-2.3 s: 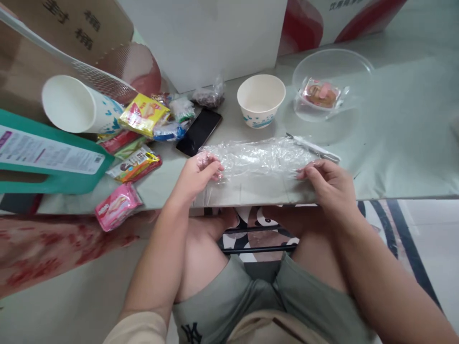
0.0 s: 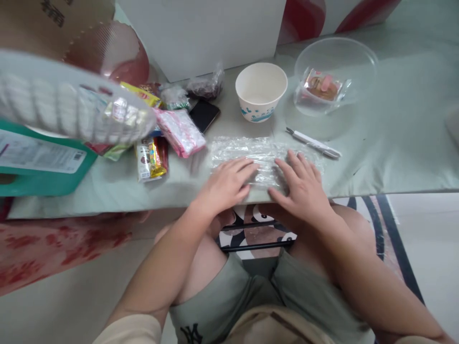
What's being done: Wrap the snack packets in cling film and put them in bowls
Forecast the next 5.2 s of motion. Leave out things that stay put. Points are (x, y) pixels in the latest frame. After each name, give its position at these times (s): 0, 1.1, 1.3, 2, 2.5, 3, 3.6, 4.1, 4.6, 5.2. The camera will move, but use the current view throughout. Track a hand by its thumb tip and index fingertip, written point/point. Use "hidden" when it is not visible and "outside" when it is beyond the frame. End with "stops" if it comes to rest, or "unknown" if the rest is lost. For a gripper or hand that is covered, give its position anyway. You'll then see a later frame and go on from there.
clear cling film sheet: (264, 162) (297, 182) (298, 190) (301, 224) (272, 192) (292, 166) (284, 152) (270, 161) (266, 171) (268, 150)
left hand: (248, 185)/(260, 169) (249, 165)/(252, 173) (257, 177)/(256, 185) (265, 199)/(281, 177) (253, 172)/(264, 159) (268, 186)/(267, 181) (265, 152)/(267, 150) (247, 142)/(249, 137) (257, 121)/(271, 154) (255, 141)/(257, 136)
right hand: (270, 186)/(273, 162) (308, 188)/(308, 159) (285, 194)/(288, 178) (303, 218)/(303, 222) (280, 203)/(275, 205) (295, 178)/(298, 172) (296, 169)/(299, 152) (271, 198)/(261, 185) (275, 152)/(269, 138) (281, 137)/(279, 140)

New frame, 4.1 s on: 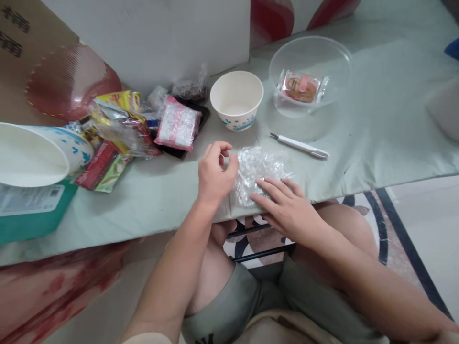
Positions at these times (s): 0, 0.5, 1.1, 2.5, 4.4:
clear cling film sheet: (258, 172) (252, 190) (253, 163) (255, 157) hidden
left hand: (232, 156)/(233, 151) (234, 141)/(257, 168) (239, 155)/(241, 149) (246, 152)/(240, 155) (190, 130)/(193, 144)
right hand: (265, 209)/(253, 197) (258, 170)/(252, 152) (265, 149)/(264, 150) (262, 158)/(272, 146) unknown

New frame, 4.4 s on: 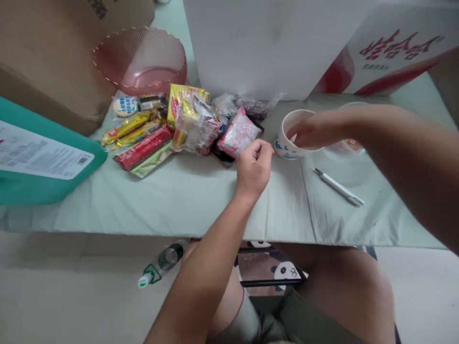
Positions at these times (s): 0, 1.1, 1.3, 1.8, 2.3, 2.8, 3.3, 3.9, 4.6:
pink snack packet: (239, 134) (327, 177) (334, 176) (304, 164) (295, 165) (297, 162) (302, 175) (302, 180) (312, 179)
white utility knife: (339, 187) (339, 187) (337, 186) (332, 181) (340, 181) (324, 191) (333, 181) (345, 181) (345, 181)
clear cling film wrapper: hidden (327, 179) (336, 177) (308, 165) (298, 166) (301, 163) (306, 175) (306, 179) (296, 170)
left hand: (269, 144)/(271, 158) (302, 156)/(290, 166) (335, 189)/(317, 166) (311, 168)/(286, 157) (300, 169)/(282, 161) (297, 164)/(276, 155) (304, 177)/(284, 177) (310, 181)/(306, 166) (285, 166)/(282, 173)

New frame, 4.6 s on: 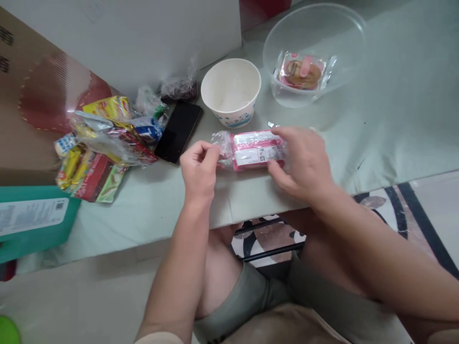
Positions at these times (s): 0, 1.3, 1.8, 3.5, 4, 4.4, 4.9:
pink snack packet: (257, 150) (257, 160) (249, 169) hidden (309, 67) stops
clear cling film wrapper: (228, 149) (244, 151) (228, 154) (240, 189) (238, 185) (239, 183) (218, 190)
left hand: (216, 149)/(215, 158) (218, 143)/(222, 147) (192, 126)/(197, 142) (210, 151)/(208, 159) (208, 147)/(205, 159) (209, 147)/(203, 159) (193, 141)/(183, 154)
right hand: (276, 156)/(271, 133) (267, 169)/(252, 158) (268, 179)/(263, 189) unknown

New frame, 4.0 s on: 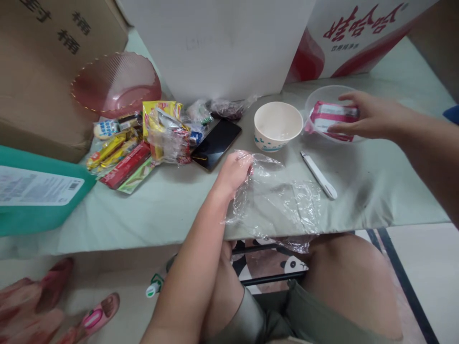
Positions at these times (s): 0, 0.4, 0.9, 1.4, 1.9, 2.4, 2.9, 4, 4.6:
clear cling film wrapper: (274, 199) (277, 197) (262, 199) (264, 185) (288, 183) (292, 179) (299, 179) (301, 175) (313, 176)
left hand: (252, 160)/(249, 170) (252, 161)/(249, 169) (249, 153)/(239, 162) (235, 142)/(223, 152) (246, 153)/(239, 156) (232, 141)/(225, 143) (247, 152)/(241, 151) (234, 147)/(231, 148) (237, 142)/(246, 146)
right hand: (323, 135)/(338, 100) (325, 128)/(328, 106) (290, 191)/(289, 166) (330, 154)/(327, 149) (351, 158)/(365, 154) (336, 165)/(347, 169) (337, 167)/(359, 152) (345, 162)/(362, 160) (395, 160)/(371, 167)

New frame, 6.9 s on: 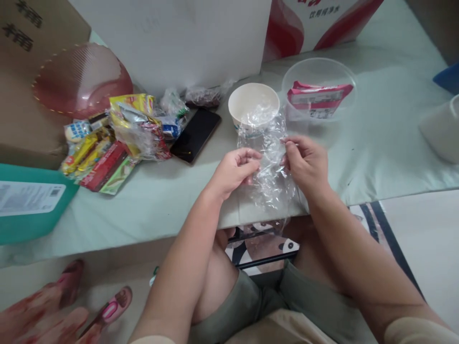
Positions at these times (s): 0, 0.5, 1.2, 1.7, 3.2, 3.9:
clear cling film wrapper: (267, 158) (259, 165) (269, 166) (267, 179) (261, 169) (258, 166)
left hand: (264, 163)/(260, 158) (255, 150)/(252, 149) (251, 155)/(254, 155) (250, 154)/(246, 162) (247, 156)/(248, 154) (244, 168)/(245, 155)
right hand: (284, 140)/(280, 144) (272, 156)/(273, 160) (298, 147)/(293, 156) (294, 148)/(283, 159) (275, 155)/(276, 156) (275, 165)/(279, 147)

